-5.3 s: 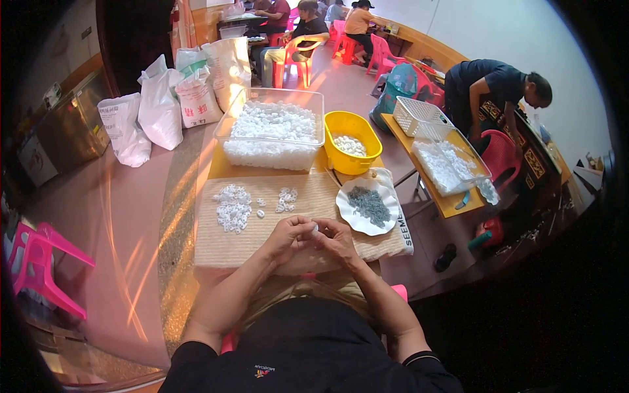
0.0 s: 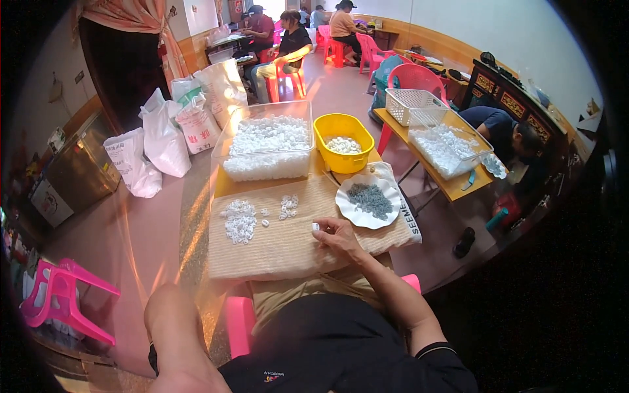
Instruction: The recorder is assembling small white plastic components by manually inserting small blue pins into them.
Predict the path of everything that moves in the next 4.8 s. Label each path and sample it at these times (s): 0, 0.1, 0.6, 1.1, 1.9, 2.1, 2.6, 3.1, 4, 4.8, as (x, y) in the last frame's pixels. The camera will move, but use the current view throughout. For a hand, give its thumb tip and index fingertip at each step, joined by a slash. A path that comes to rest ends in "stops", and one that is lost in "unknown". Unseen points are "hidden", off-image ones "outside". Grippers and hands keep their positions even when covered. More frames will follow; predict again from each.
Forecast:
small white plastic component: (316, 227) (314, 227) (315, 227) (317, 227) (315, 227) (315, 227) (315, 229) (309, 237) stops
right hand: (315, 232)/(314, 223) (314, 232)/(312, 223) (315, 232)/(313, 223) (315, 232)/(314, 225) (315, 232)/(314, 224) (315, 232)/(314, 223) (314, 235)/(313, 226) (310, 244)/(308, 229) (310, 251)/(309, 237) (313, 247)/(312, 234)

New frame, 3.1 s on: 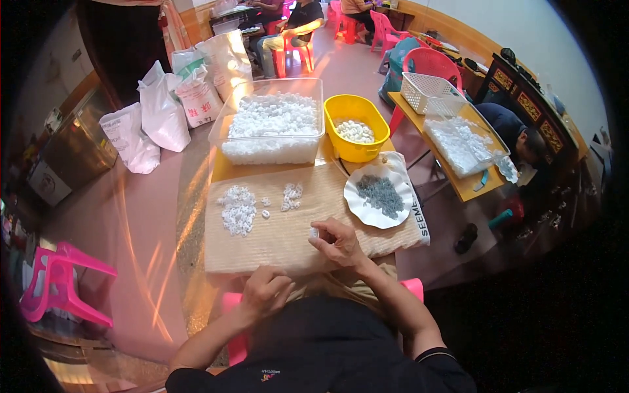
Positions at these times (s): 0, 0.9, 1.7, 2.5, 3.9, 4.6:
left hand: (290, 285)/(288, 281) (263, 304)/(260, 301) (262, 301)/(258, 300) (263, 296)/(259, 295) (264, 295)/(259, 292) (262, 290)/(258, 287)

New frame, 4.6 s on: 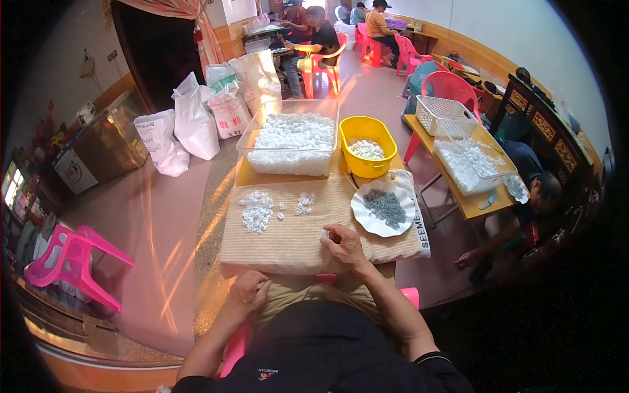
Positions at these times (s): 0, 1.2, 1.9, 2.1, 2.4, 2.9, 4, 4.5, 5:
left hand: (268, 283)/(265, 280) (268, 281)/(264, 280) (268, 281)/(264, 279) (273, 279)/(269, 277) (280, 279)/(277, 278) (283, 282)/(280, 280) (288, 286)/(286, 282) (285, 239)/(210, 204) (332, 230)/(339, 203)

